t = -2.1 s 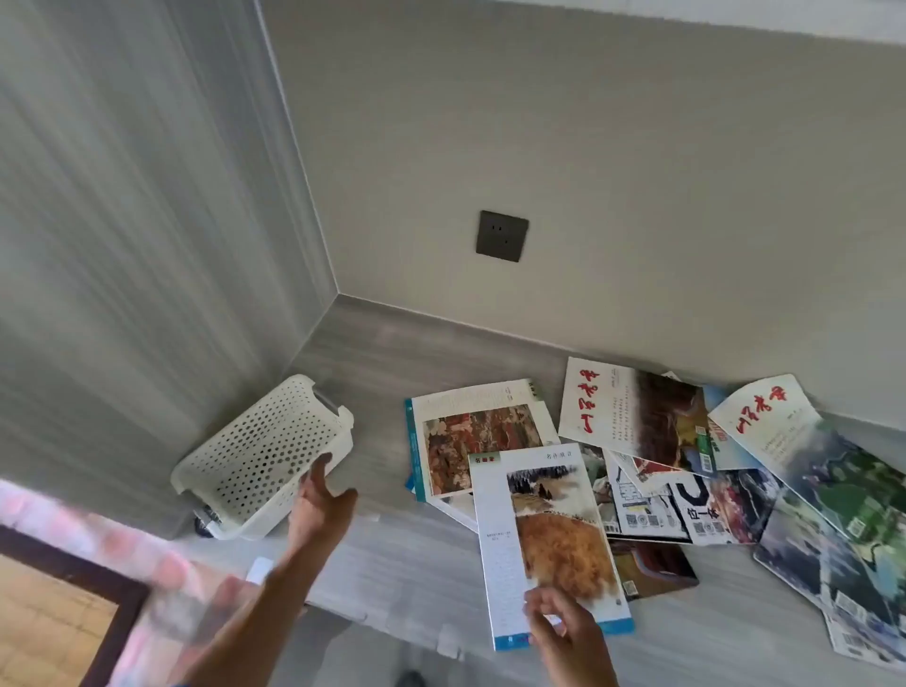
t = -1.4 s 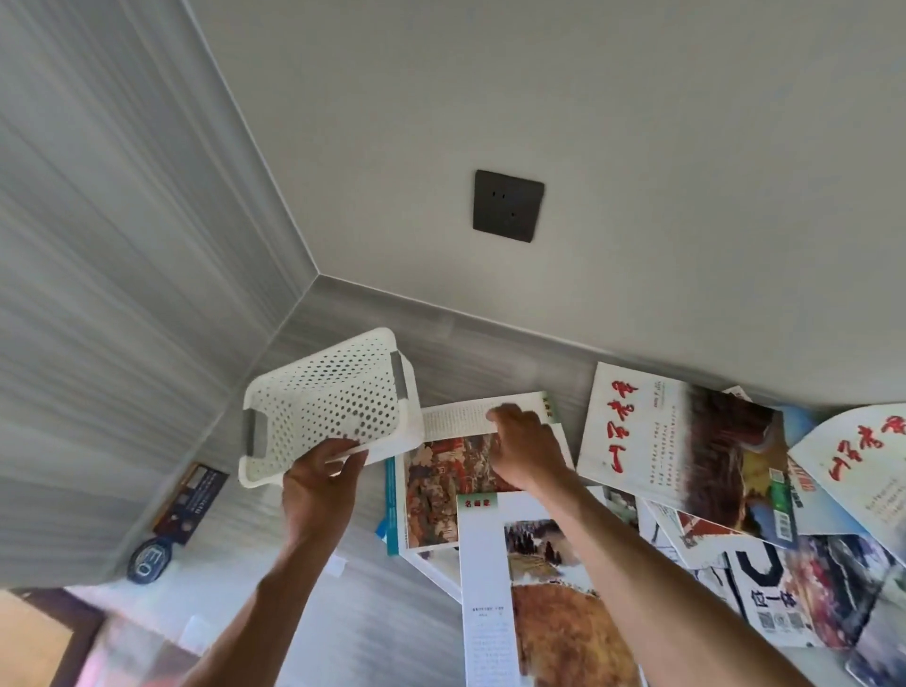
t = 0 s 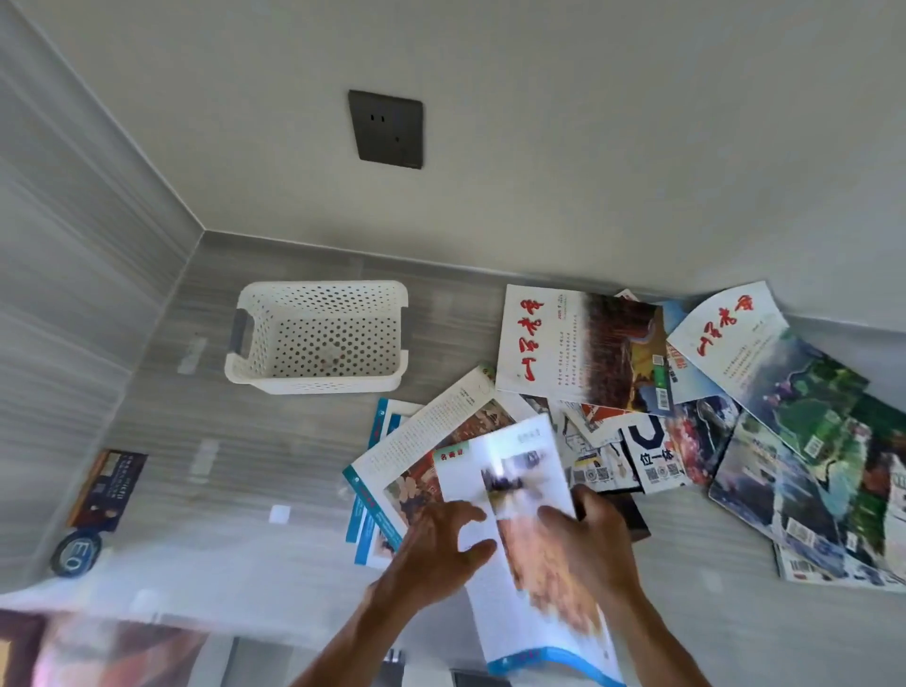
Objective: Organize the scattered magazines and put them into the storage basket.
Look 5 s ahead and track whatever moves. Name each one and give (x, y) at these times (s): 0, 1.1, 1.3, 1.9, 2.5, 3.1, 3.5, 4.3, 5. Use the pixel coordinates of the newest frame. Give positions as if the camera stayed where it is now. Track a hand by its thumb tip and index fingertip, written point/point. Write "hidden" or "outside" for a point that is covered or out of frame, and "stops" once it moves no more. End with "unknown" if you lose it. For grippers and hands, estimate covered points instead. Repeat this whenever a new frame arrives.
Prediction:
magazine with brown forest cover: (524, 545) (374, 409) (292, 402) (269, 252) (327, 286) stops
magazine with pink landscape cover: (432, 453) (432, 453) (432, 453) (432, 453) (432, 453) (425, 477) (454, 477) (456, 459) (450, 379)
left hand: (506, 536)/(501, 500) (286, 420)/(295, 402) (207, 427)/(208, 407) (144, 262)/(148, 257) (233, 263)/(243, 260) (305, 386)/(314, 367) (449, 516)/(456, 483) (503, 523)/(467, 475) (340, 418)/(357, 404)
right hand: (533, 508)/(542, 502) (432, 429)/(429, 417) (364, 411)/(350, 400) (350, 259)/(332, 256) (389, 282)/(385, 283) (459, 405)/(462, 393) (537, 474)/(563, 466) (523, 502)/(519, 490) (495, 399)/(493, 385)

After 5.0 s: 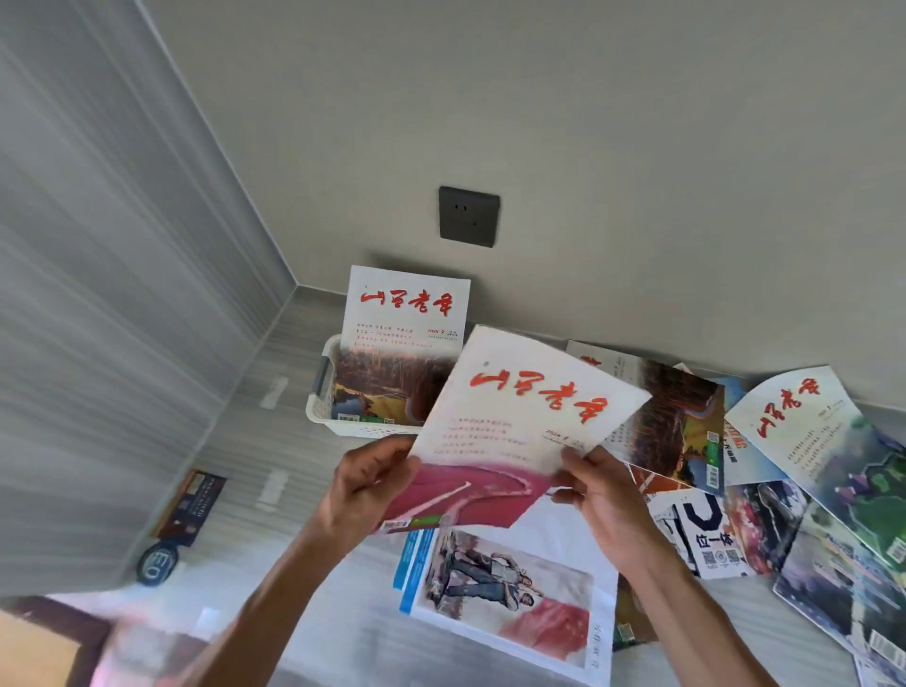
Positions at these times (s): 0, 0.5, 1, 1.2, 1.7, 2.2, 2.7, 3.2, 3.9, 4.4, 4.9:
magazine with pink landscape cover: (510, 436) (408, 347) (397, 348) (398, 347) (402, 347) (402, 347) (402, 347) (402, 347) (402, 347) hidden hidden
magazine with night lights cover: (512, 584) (512, 584) (512, 584) (512, 584) (512, 584) (533, 582) (532, 488) (492, 509) (353, 320) (373, 329) (389, 332)
magazine with green landscape cover: (405, 564) (405, 564) (405, 564) (405, 564) (405, 564) (405, 564) (405, 564) (405, 564) (405, 564) (405, 564) (498, 542)
left hand: (409, 462)/(426, 451) (327, 367)/(329, 356) (324, 353)/(327, 349) (346, 371)/(341, 350) (466, 604)/(472, 523) (509, 628)/(485, 525) (464, 514)/(473, 499) (405, 505)/(415, 494) (315, 336)/(320, 337) (339, 376)/(342, 381) (358, 410)/(358, 400)
right hand: (550, 460)/(548, 446) (478, 329)/(475, 329) (442, 345)/(444, 335) (471, 401)/(483, 376) (557, 588)/(557, 522) (592, 591)/(594, 592) (609, 466)/(583, 462) (547, 502)/(538, 511) (447, 319)/(443, 325) (442, 353)/(436, 325) (536, 503)/(539, 470)

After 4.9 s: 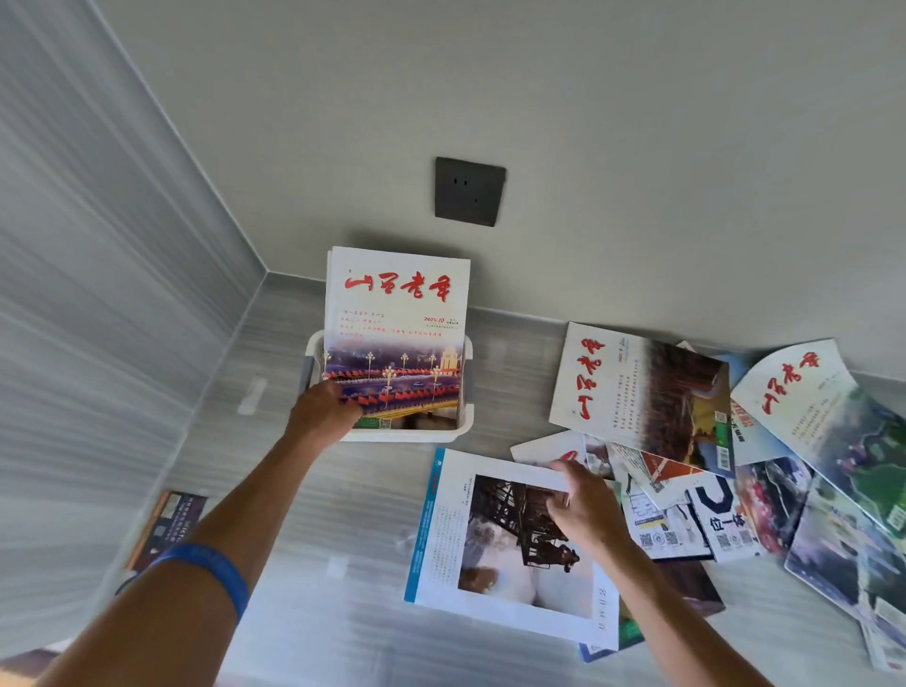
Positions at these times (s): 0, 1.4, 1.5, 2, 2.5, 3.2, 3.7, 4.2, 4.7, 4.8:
magazine with night lights cover: (396, 337) (448, 390) (448, 390) (448, 390) hidden hidden hidden hidden hidden hidden
magazine with green landscape cover: (515, 545) (491, 440) (468, 408) (385, 335) (396, 340) stops
magazine with brown forest cover: (637, 559) (637, 559) (637, 559) (637, 559) (592, 541) (618, 549) (611, 568) (480, 473) (377, 307) (376, 307)
left hand: (353, 416)/(352, 403) (406, 474)/(421, 471) (369, 427)/(382, 419) (295, 335)/(304, 340) (417, 501)/(435, 469) (582, 582)/(578, 571) (537, 571)/(546, 574) (393, 503)/(403, 500) (290, 325)/(293, 318) (296, 324)/(298, 316)
right hand: (551, 501)/(550, 465) (572, 416)/(566, 415) (550, 388)/(543, 387) (450, 312)/(449, 323) (545, 518)/(552, 492) (619, 637)/(615, 614) (641, 562)/(648, 516) (547, 482)/(539, 476) (467, 317)/(455, 313) (460, 313)/(448, 308)

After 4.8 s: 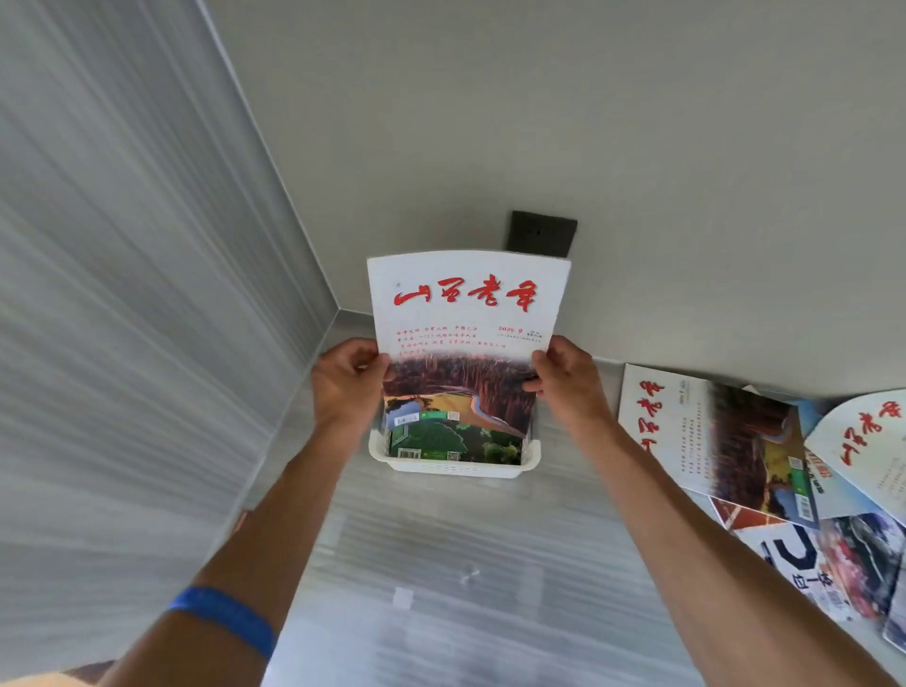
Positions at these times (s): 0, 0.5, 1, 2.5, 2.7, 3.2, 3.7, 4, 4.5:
magazine with brown forest cover: (464, 344) (443, 367) (460, 379) (465, 375) (465, 375) (465, 375) (465, 375) (465, 375) hidden
magazine with brown forest cover: (718, 442) (718, 442) (718, 442) (690, 552) (698, 597) (676, 557) (562, 506) (503, 386) (457, 380)
left hand: (385, 358)/(390, 351) (385, 385)/(389, 372) (394, 395)/(404, 385) (642, 587)/(642, 588) (651, 584)/(644, 580) (616, 552)/(612, 537) (490, 521)/(501, 515) (411, 411)/(424, 409) (392, 379)/(396, 376)
right hand: (536, 351)/(524, 346) (512, 367)/(502, 362) (535, 387)/(523, 383) (677, 660)/(666, 619) (743, 596)/(757, 557) (728, 579)/(719, 554) (646, 514)/(643, 523) (588, 403)/(580, 397) (516, 383)/(515, 360)

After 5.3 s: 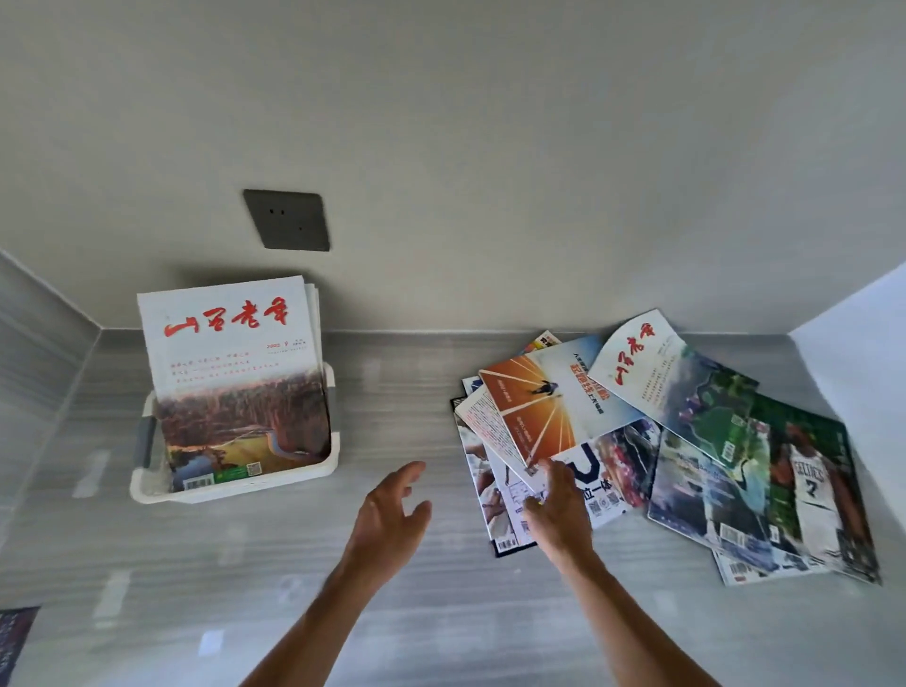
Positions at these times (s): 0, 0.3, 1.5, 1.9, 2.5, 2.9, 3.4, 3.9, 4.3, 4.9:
small magazine with orange field cover: (559, 397) (559, 397) (465, 520) (459, 507) (313, 434) (221, 371) (241, 389) stops
small magazine with red sunset cover: (488, 422) (488, 422) (488, 422) (488, 422) (488, 422) (488, 422) (488, 422) (530, 425) (532, 419) (406, 477)
left hand: (431, 502)/(428, 462) (476, 518)/(478, 486) (481, 590)/(488, 541) (380, 548)/(404, 534) (204, 465)/(211, 454) (111, 371)/(126, 360) (162, 403)/(150, 379) (388, 515)/(396, 466) (394, 538)/(403, 497) (406, 469)/(404, 447)
right hand: (529, 496)/(543, 460) (541, 496)/(567, 450) (571, 550)/(566, 531) (482, 535)/(475, 495) (370, 430)/(358, 426) (276, 351)/(276, 353) (305, 397)/(311, 365) (525, 471)/(562, 498) (521, 468)/(538, 481) (415, 529)/(423, 500)

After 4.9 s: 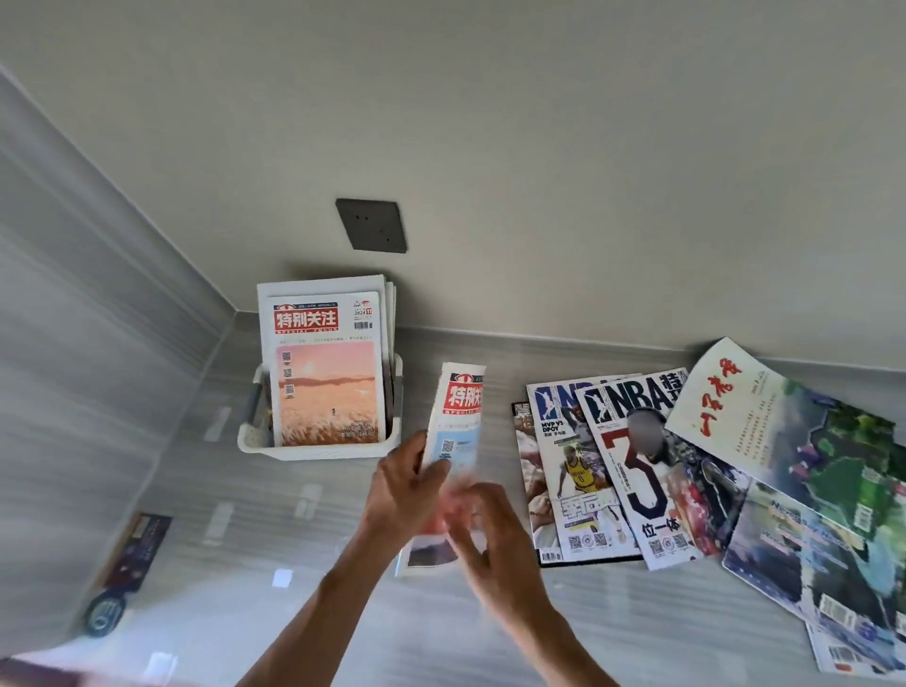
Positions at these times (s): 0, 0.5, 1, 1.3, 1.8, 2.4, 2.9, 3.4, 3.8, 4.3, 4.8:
small magazine with red sunset cover: (447, 467) (379, 480) (282, 336) (304, 371) (323, 361) (323, 361) (323, 361) (323, 361) (323, 361) (323, 361) hidden
NBA magazine with large 3: (662, 467) (662, 467) (662, 467) (662, 467) (662, 467) (662, 467) (653, 473) (487, 540) (393, 453) (311, 441) (309, 361)
left hand: (444, 458)/(445, 438) (310, 490)/(318, 478) (200, 347)/(206, 335) (231, 366)/(244, 362) (317, 423)/(327, 392) (533, 517)/(543, 479) (542, 501)/(534, 482) (417, 541)/(455, 497) (311, 472)/(320, 470) (225, 445)/(225, 426) (238, 349)/(239, 340)
right hand: (444, 514)/(457, 490) (428, 471)/(425, 476) (338, 326)/(322, 320) (352, 348)/(340, 345) (431, 434)/(434, 403) (620, 528)/(662, 497) (615, 523)/(610, 505) (489, 562)/(498, 517) (458, 468)/(452, 463) (373, 427)/(374, 432) (361, 346)/(357, 355)

